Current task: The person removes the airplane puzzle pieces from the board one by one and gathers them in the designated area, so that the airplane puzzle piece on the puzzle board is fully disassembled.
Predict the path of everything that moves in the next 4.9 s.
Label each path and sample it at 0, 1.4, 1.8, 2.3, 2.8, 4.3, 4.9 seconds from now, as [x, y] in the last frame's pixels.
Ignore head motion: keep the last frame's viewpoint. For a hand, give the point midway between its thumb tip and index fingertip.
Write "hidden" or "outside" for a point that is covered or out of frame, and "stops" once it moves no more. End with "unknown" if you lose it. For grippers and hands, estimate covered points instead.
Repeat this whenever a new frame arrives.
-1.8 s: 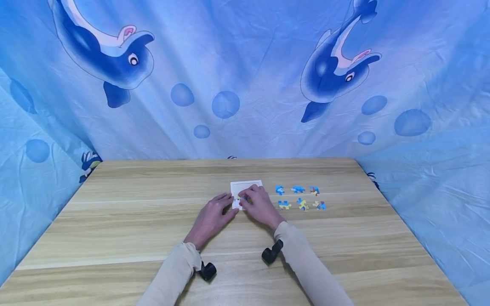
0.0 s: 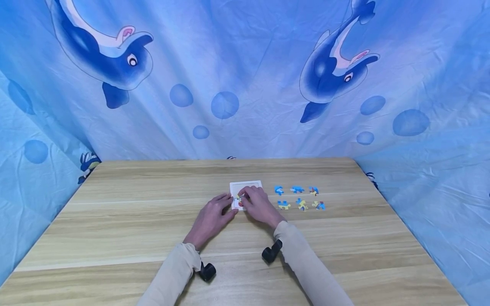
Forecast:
white puzzle corner piece with red mouth: [237, 204] [238, 202] [244, 202] [260, 207] [273, 214] [289, 227] [289, 227]
right hand: [235, 199] [235, 198] [240, 198] [257, 203] [270, 211] [288, 225] [287, 226]

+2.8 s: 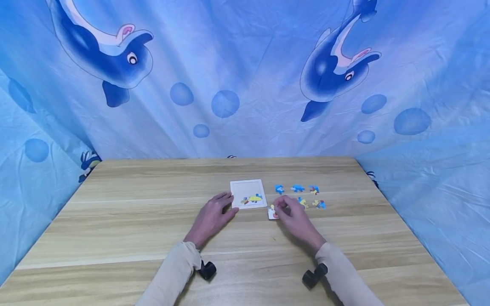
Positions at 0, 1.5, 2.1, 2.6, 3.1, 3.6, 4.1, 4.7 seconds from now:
white puzzle corner piece with red mouth: [273, 213] [289, 226] [289, 226] [290, 226] [290, 226] hidden hidden hidden
right hand: [271, 210] [288, 224] [287, 225] [292, 215] [284, 208] [267, 204] [254, 202] [244, 201]

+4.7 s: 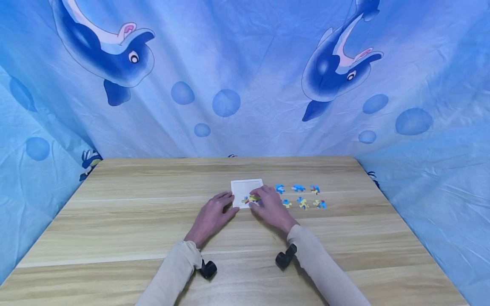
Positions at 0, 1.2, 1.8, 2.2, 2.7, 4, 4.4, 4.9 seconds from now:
yellow and white puzzle edge piece: [250, 201] [250, 200] [249, 200] [249, 199] [250, 200] [278, 206] [287, 209] [295, 213]
right hand: [245, 201] [245, 200] [245, 200] [246, 200] [248, 199] [277, 205] [285, 208] [296, 212]

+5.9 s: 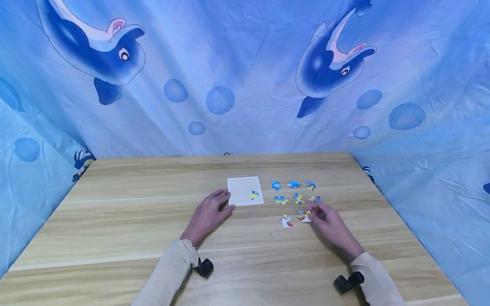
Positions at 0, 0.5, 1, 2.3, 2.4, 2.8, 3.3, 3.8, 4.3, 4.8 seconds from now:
right hand: [305, 215] [307, 218] [305, 220] [306, 211] [303, 210] [290, 207] [276, 205] [265, 201] [258, 199] [252, 197]

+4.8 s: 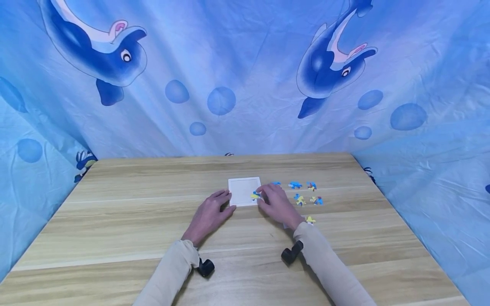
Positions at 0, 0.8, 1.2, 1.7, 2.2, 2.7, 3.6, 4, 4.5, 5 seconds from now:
yellow, blue and white puzzle corner piece: [256, 196] [257, 197] [257, 197] [256, 195] [256, 196] [263, 197] [283, 202] [292, 203] [301, 206] [314, 210]
right hand: [253, 198] [250, 197] [251, 195] [251, 194] [253, 193] [260, 194] [280, 199] [290, 201] [301, 204] [314, 207]

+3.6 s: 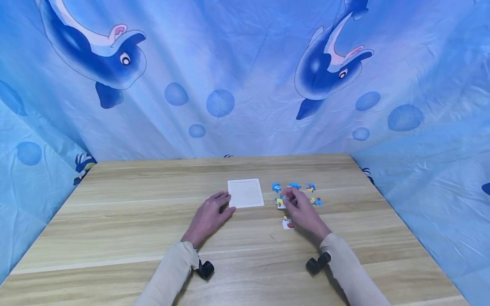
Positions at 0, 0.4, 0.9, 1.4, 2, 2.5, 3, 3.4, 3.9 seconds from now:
yellow, blue and white puzzle corner piece: [282, 203] [290, 204] [300, 207] [313, 211] [322, 216] [323, 219] stops
right hand: [279, 200] [289, 202] [300, 204] [313, 208] [323, 212] [323, 216] stops

